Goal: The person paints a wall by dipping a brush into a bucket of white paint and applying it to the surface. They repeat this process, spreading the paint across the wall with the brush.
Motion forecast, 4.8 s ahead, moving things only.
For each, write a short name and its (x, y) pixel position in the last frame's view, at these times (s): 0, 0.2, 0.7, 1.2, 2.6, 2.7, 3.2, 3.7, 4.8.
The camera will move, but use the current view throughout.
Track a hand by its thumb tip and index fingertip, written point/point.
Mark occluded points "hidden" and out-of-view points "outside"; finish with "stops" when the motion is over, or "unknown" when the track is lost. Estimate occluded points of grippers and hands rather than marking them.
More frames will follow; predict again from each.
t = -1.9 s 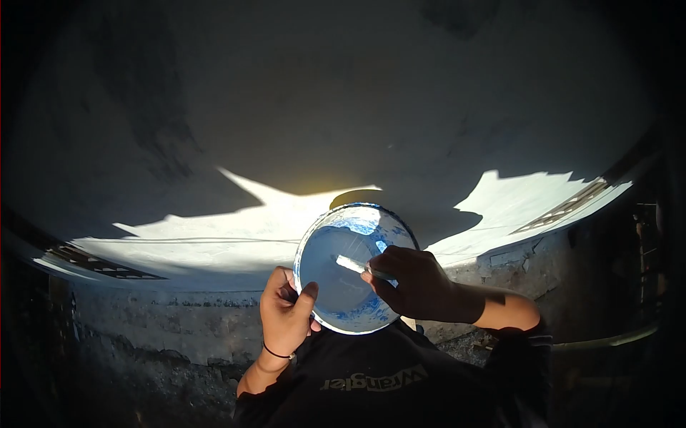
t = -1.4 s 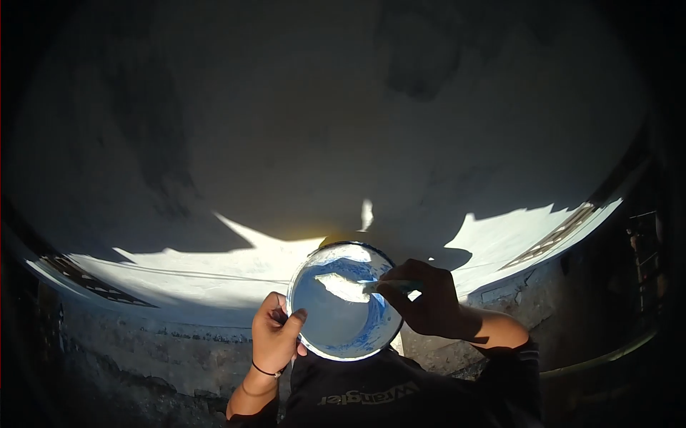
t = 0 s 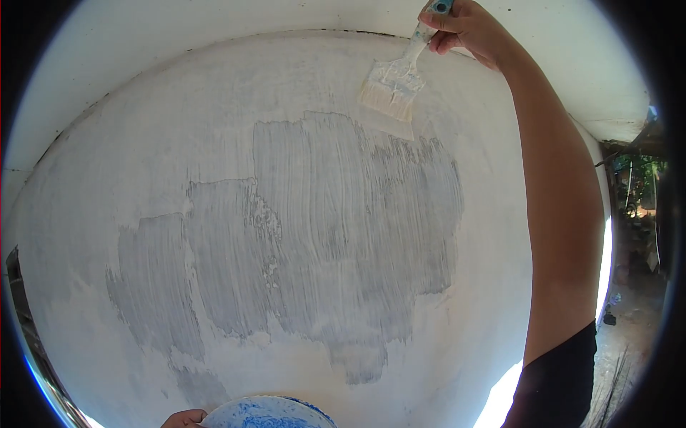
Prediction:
blue-stained paint bucket: (268, 415) (267, 413) (277, 424) outside outside outside outside outside hidden
paintbrush with teal handle tip: (405, 66) (404, 30) (423, 228) (380, 36) outside outside outside outside hidden
left hand: (203, 413)/(218, 402) (210, 405)/(222, 396) (227, 419)/(234, 406) outside/(229, 427) outside outside outside outside unknown
right hand: (422, 14)/(430, 19) outside/(437, 2) (435, 279)/(449, 264) outside/(402, 3) outside outside outside outside unknown

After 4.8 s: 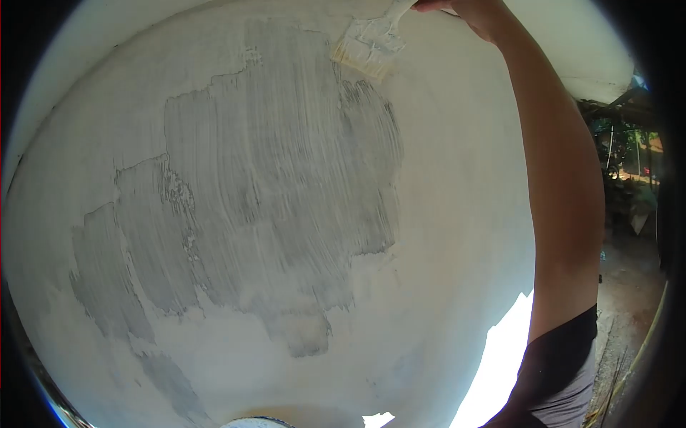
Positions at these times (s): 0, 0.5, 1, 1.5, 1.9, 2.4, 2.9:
paintbrush with teal handle tip: hidden hidden (390, 71) (359, 171) outside outside outside

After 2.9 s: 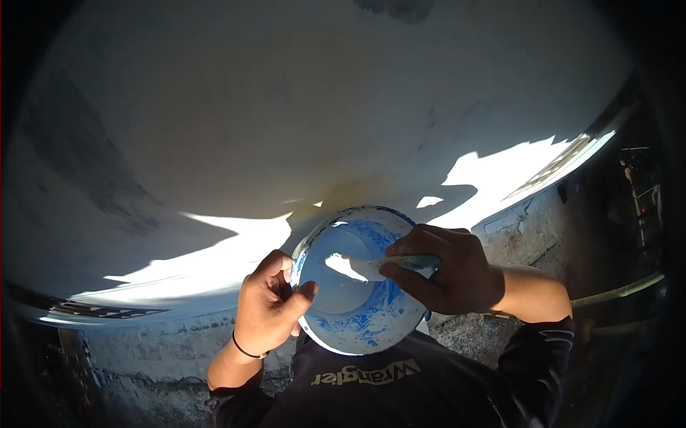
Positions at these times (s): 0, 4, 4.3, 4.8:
blue-stained paint bucket: (360, 280) (226, 256) (255, 290) (247, 307)
paintbrush with teal handle tip: (372, 266) hidden (593, 265) (250, 329)
left hand: (311, 285)/(294, 285) (156, 305)/(152, 289) (191, 310)/(190, 299) (205, 320)/(200, 317)

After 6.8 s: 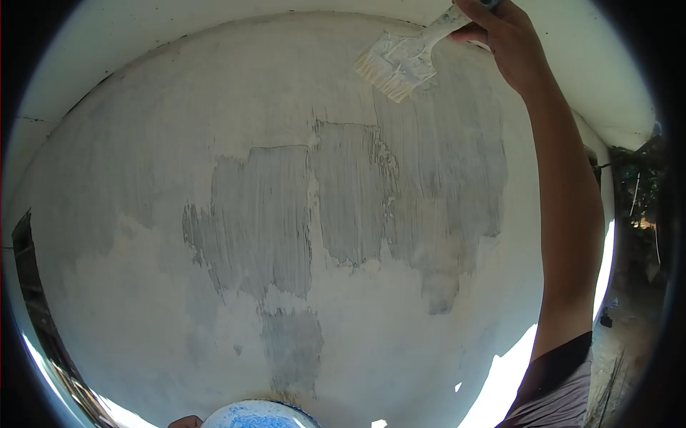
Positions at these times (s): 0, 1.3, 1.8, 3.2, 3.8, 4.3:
blue-stained paint bucket: (259, 417) outside outside outside outside outside
paintbrush with teal handle tip: (420, 45) (406, 163) (373, 39) outside outside (362, 240)
left hand: outside/(207, 419) outside/(211, 424) outside outside outside outside
right hand: outside/(461, 5) (422, 157)/(438, 148) (373, 28)/(386, 25) outside outside (404, 203)/(399, 193)

